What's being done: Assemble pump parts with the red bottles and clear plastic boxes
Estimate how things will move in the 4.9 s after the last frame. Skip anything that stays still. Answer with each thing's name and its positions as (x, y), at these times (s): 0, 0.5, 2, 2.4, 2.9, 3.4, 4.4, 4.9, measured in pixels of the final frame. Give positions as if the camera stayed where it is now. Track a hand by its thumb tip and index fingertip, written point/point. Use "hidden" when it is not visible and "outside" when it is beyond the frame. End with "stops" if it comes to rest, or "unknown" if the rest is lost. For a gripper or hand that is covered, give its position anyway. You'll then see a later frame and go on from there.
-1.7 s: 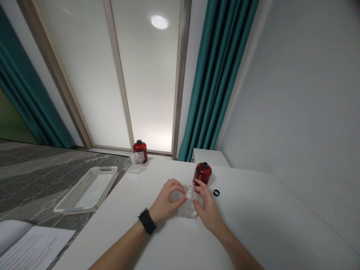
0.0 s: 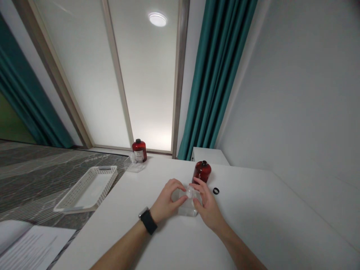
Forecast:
left hand: (187, 195)/(186, 193) (187, 196)/(186, 193) (182, 208)/(185, 190) (188, 201)/(182, 193) (188, 197)/(181, 195) (189, 197)/(182, 196) (179, 210)/(183, 188) (183, 207)/(184, 188)
right hand: (192, 198)/(194, 179) (190, 198)/(191, 181) (190, 210)/(191, 181) (184, 215)/(192, 181) (183, 216)/(191, 181) (183, 216)/(191, 181) (187, 210)/(191, 181) (187, 205)/(191, 181)

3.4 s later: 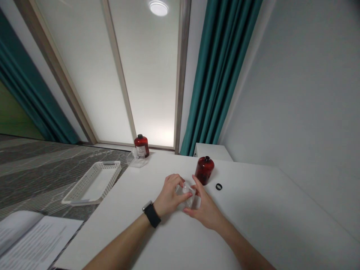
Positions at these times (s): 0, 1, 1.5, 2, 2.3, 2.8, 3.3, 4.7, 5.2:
red bottle: (204, 170) (204, 170) (204, 170) (204, 170) (204, 170) (204, 170) (204, 170) (188, 168) (187, 167)
black bottle cap: (219, 187) (219, 187) (219, 187) (219, 187) (219, 187) (220, 187) (222, 179) (200, 150) (190, 147)
left hand: (191, 193)/(184, 191) (181, 205)/(185, 184) (185, 202)/(186, 184) (183, 205)/(184, 184) (183, 204)/(185, 184) (176, 182)/(182, 174) (191, 168)/(192, 160) (190, 171)/(188, 156) (190, 171)/(188, 154)
right hand: (185, 211)/(193, 176) (189, 205)/(193, 177) (189, 200)/(193, 176) (212, 187)/(206, 181) (220, 183)/(216, 174) (217, 187)/(213, 174) (217, 179)/(215, 167) (200, 153)/(200, 152) (193, 155)/(193, 155)

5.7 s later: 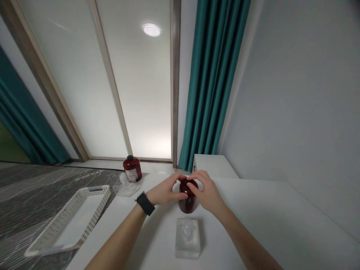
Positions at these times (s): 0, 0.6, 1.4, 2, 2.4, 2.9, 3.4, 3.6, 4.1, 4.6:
red bottle: (188, 197) (188, 196) (189, 197) (190, 196) (190, 187) (191, 191) (189, 187) (190, 189) stops
left hand: (187, 196)/(188, 181) (186, 196)/(187, 182) (188, 197)/(188, 184) (188, 182)/(185, 178) (189, 181)/(182, 182) (190, 187)/(184, 187) (191, 183)/(183, 185) (191, 185)/(183, 188) (191, 197)/(189, 178) (184, 188)/(184, 173)
right hand: (191, 182)/(187, 181) (197, 181)/(189, 174) (192, 185)/(187, 174) (191, 202)/(193, 168) (188, 198)/(190, 166) (190, 204)/(189, 168) (186, 196)/(188, 165) (187, 201)/(187, 167) (187, 195)/(194, 165) (197, 192)/(200, 169)

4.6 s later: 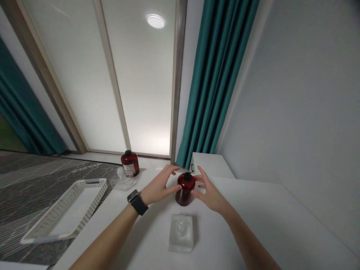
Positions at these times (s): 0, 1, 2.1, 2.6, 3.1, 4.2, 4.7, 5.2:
clear square pump bottle: (181, 232) (203, 229) (245, 199) (262, 192) (276, 187) (277, 181) (280, 183) (280, 183)
left hand: (180, 185)/(181, 170) (196, 247)/(196, 218) (240, 209)/(236, 195) (257, 200)/(252, 189) (272, 193)/(265, 183) (276, 190)/(268, 174) (274, 191)/(267, 171) (271, 193)/(271, 186)
right hand: (193, 189)/(197, 167) (211, 245)/(211, 204) (266, 206)/(261, 195) (289, 210)/(286, 199) (298, 211)/(304, 204) (304, 213)/(310, 210) (303, 212)/(312, 209) (300, 212)/(308, 206)

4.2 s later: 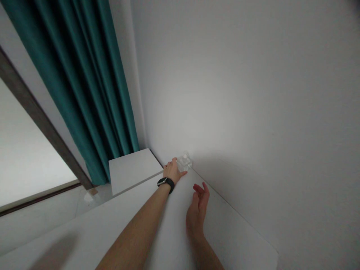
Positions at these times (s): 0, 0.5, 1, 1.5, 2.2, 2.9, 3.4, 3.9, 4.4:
left hand: (185, 172)/(177, 160) (183, 174)/(175, 157) (177, 184)/(176, 176) (155, 218)/(155, 220) unknown
right hand: (197, 193)/(202, 184) (196, 192)/(202, 183) (195, 193)/(200, 182) (192, 195)/(198, 182) (103, 254)/(105, 228) outside outside unknown

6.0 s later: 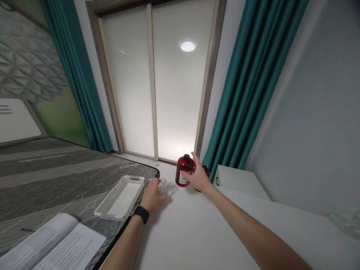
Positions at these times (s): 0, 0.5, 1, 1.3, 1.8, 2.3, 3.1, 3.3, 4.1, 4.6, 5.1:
clear square pump bottle: (167, 187) (168, 188) (177, 191) (206, 217) (215, 225) (221, 234) (222, 227) (224, 229) (226, 244) (225, 241) (229, 245)
red bottle with white label: (185, 171) (222, 219) (237, 230) (238, 230) (239, 229) (243, 224) (250, 225) stops
left hand: (163, 194)/(162, 184) (165, 193)/(164, 183) (173, 196)/(172, 185) (196, 224)/(201, 207) (210, 237)/(217, 217) (214, 243)/(216, 213) (222, 236)/(226, 228) (223, 238)/(228, 230) (227, 259)/(226, 227) (232, 264)/(224, 227) (228, 258)/(224, 228)
right hand: (183, 172)/(191, 153) (223, 223)/(228, 192) (238, 237)/(249, 206) (237, 236)/(248, 207) (238, 234)/(250, 208) (239, 224)/(254, 205) (237, 242)/(235, 234) (239, 241)/(236, 234) (238, 249)/(239, 230) (247, 247)/(258, 226) (236, 257)/(249, 227)

